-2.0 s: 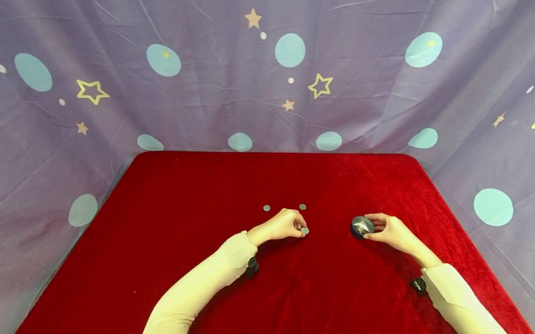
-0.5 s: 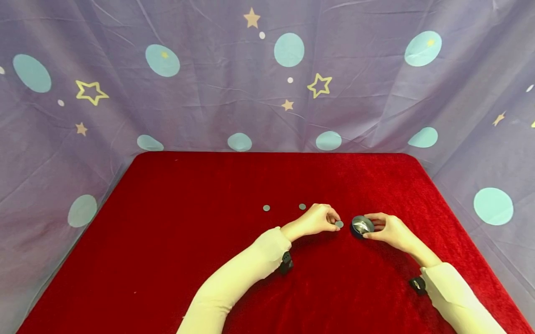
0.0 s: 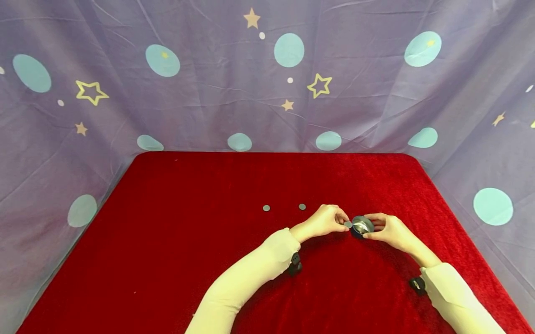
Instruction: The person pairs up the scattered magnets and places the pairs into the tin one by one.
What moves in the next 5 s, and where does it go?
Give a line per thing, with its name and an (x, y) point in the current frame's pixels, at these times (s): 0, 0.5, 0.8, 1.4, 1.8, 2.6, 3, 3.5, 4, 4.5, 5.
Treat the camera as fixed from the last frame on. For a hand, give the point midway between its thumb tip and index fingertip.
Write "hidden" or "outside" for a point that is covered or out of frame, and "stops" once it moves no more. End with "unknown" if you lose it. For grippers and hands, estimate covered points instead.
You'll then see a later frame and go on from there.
pair of gray disc magnets: (348, 225) (354, 223) (357, 222) (362, 223) (363, 223) hidden hidden hidden hidden hidden hidden
left hand: (342, 226) (349, 225) (352, 224) (356, 225) (358, 223) (343, 224) (330, 223) (308, 219) (286, 213) (271, 211) (263, 208)
right hand: (358, 227) (358, 226) (358, 226) (358, 226) (359, 226) (358, 226) (354, 221) (340, 214) (325, 210) (314, 207) (305, 205)

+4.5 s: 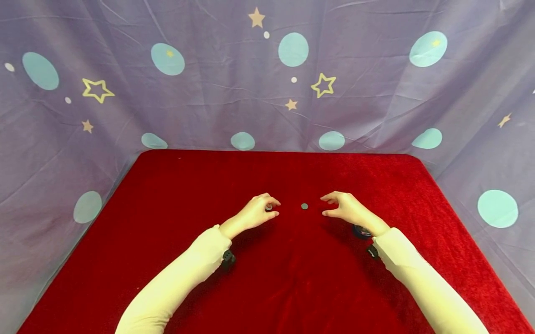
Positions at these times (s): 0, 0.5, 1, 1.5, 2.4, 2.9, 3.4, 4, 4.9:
gray disc magnet: (268, 207) (268, 207) (268, 207) (268, 207) (268, 207) (272, 208) (278, 209) (284, 209) (287, 210)
gray disc magnet: (304, 206) (304, 206) (304, 206) (304, 206) (304, 206) (302, 206) (299, 208) (296, 210) (294, 210)
left hand: (273, 210) (266, 207) (262, 206) (264, 206) (264, 208) (270, 208) (274, 209) (279, 210) (282, 211)
right hand: (317, 207) (308, 205) (304, 206) (301, 207) (295, 207) (298, 209) (294, 210) (291, 211) (288, 212)

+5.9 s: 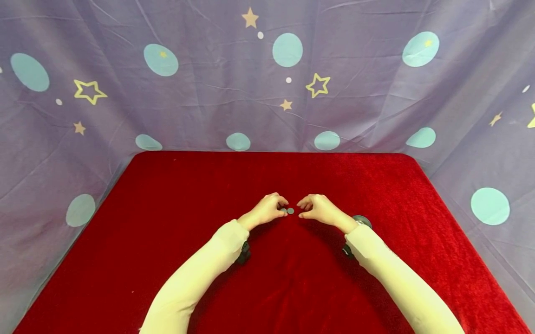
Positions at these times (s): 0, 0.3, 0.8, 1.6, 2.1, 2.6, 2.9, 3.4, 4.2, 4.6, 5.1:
gray disc magnet: (290, 211) (290, 211) (290, 211) (291, 212) (290, 215) (294, 215) (302, 215) (318, 217) (340, 218) (348, 219) (355, 220)
left hand: (281, 209) (284, 210) (286, 211) (286, 212) (285, 214) (289, 215) (297, 217) (313, 218) (334, 220) (342, 221) (349, 222)
right hand: (293, 211) (299, 213) (315, 217) (353, 218) (358, 222) stops

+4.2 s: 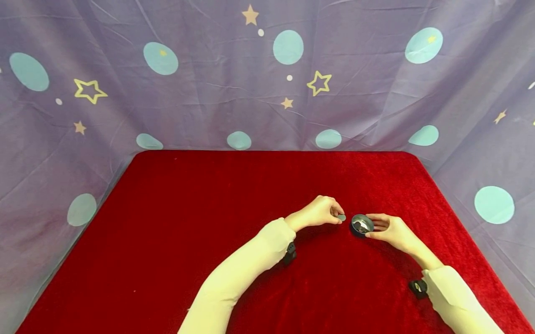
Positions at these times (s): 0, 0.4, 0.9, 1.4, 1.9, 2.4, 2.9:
gray disc magnet: (342, 217) (350, 218) (357, 219) (359, 220) (363, 222) (365, 223) hidden
left hand: (336, 219) (344, 220) (351, 221) (353, 222) (356, 224) (358, 225) unknown

